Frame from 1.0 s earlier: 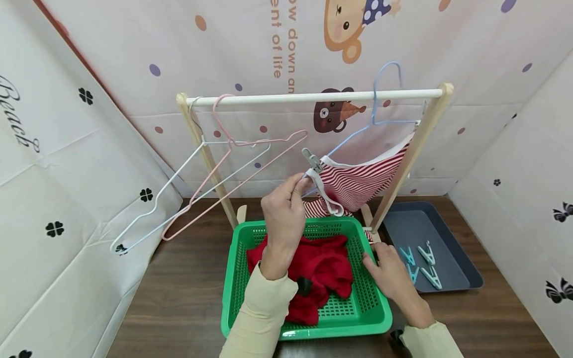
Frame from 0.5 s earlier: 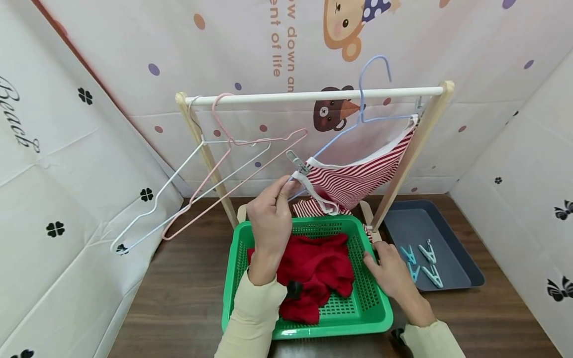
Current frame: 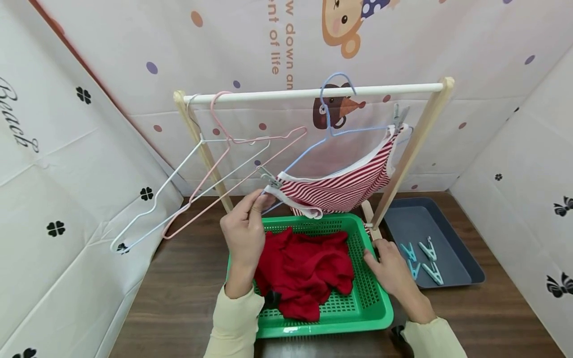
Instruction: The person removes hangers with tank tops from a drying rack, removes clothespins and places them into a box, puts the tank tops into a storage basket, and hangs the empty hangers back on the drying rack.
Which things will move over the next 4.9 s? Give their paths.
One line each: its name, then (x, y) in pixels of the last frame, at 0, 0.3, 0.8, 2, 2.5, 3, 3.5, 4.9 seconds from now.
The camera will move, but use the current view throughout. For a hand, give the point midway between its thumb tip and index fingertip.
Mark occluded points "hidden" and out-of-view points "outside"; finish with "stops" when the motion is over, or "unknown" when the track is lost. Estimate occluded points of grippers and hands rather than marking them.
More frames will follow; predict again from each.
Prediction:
blue wire hanger: (333, 149) (315, 170) (302, 197) (299, 227) (303, 229) stops
red and white striped tank top: (338, 190) (326, 202) (313, 213) (311, 222) stops
gray clothespin: (399, 116) (382, 139) (371, 179) (361, 221) (365, 223) stops
gray-green clothespin: (270, 178) (252, 192) (239, 210) (240, 227) (246, 228) (247, 231) stops
left hand: (269, 193) (251, 208) (236, 224) (235, 238) (242, 239) (243, 242) (242, 243) (233, 244)
right hand: (370, 251) (370, 252) (369, 252) (370, 252) (370, 253) (373, 249) (375, 224) (369, 231)

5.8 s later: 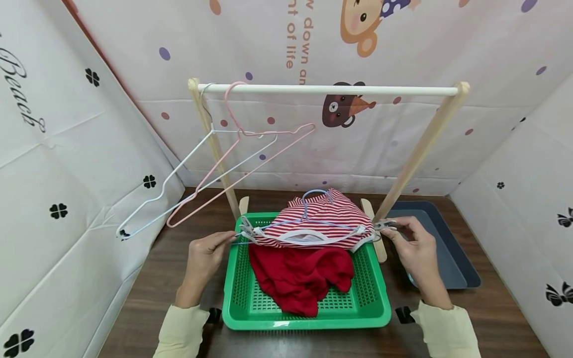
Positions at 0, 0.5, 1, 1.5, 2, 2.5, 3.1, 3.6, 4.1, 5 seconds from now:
gray clothespin: (385, 226) (401, 220) (427, 227) (443, 243) (443, 262) (444, 264) hidden hidden hidden (447, 267)
right hand: (390, 229) (401, 225) (430, 227) (447, 243) (453, 263) (455, 265) (448, 255) (438, 258) (432, 252) (396, 220)

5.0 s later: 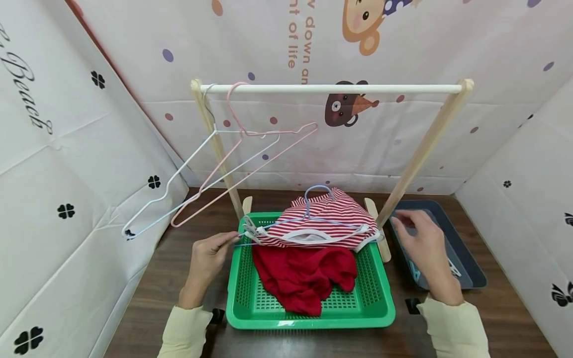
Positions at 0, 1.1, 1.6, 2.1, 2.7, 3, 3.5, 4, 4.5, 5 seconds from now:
right hand: (400, 219) (317, 231) (284, 239) (269, 236) (250, 234) (249, 233) (243, 236) (246, 236) (247, 233) (244, 230)

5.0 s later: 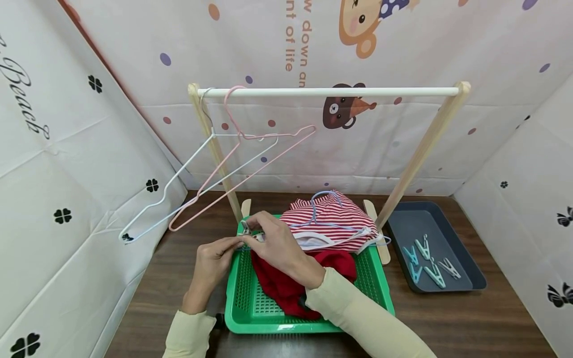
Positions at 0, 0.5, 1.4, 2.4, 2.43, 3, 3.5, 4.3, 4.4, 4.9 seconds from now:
gray-green clothespin: (246, 229) (248, 228) (279, 227) (305, 229) (306, 229) (326, 229) (344, 230) (370, 229) (374, 229) (399, 231)
right hand: (243, 234) (243, 233) (276, 233) (302, 235) (303, 235) (325, 233) (343, 234) (371, 232) (374, 232) (402, 234)

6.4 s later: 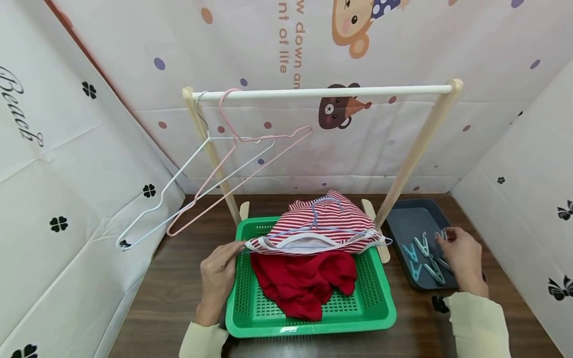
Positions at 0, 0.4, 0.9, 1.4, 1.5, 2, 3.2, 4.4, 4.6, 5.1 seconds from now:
blue wire hanger: (315, 232) (315, 232) (315, 232) (315, 233) (314, 232) (315, 232) (318, 230) (323, 230) (325, 228) (331, 223)
gray-green clothespin: (442, 236) (437, 240) (436, 245) (435, 246) (438, 250) stops
left hand: (243, 246) (243, 247) (244, 247) (244, 247) (244, 248) (244, 247) (249, 241) (254, 244) (250, 245) (246, 247)
right hand: (450, 236) (448, 241) (448, 246) (448, 246) (448, 242) (429, 219) (362, 232) (369, 237) (374, 235) (383, 229)

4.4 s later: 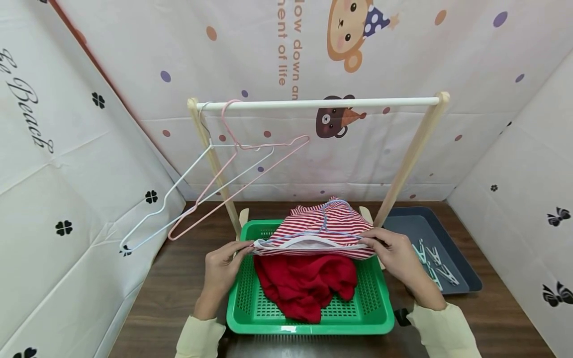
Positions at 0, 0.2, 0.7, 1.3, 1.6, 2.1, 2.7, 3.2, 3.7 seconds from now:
blue wire hanger: (321, 235) (322, 233) (328, 228) (321, 234) (313, 238) (306, 242) (291, 238) (278, 226) (263, 189)
left hand: (253, 248) (249, 249) (246, 251) (238, 241) (250, 245) (249, 250) (234, 248) (222, 244) (209, 229)
right hand: (365, 242) (369, 239) (379, 234) (370, 239) (357, 242) (351, 244) (365, 242) (364, 249) (362, 246)

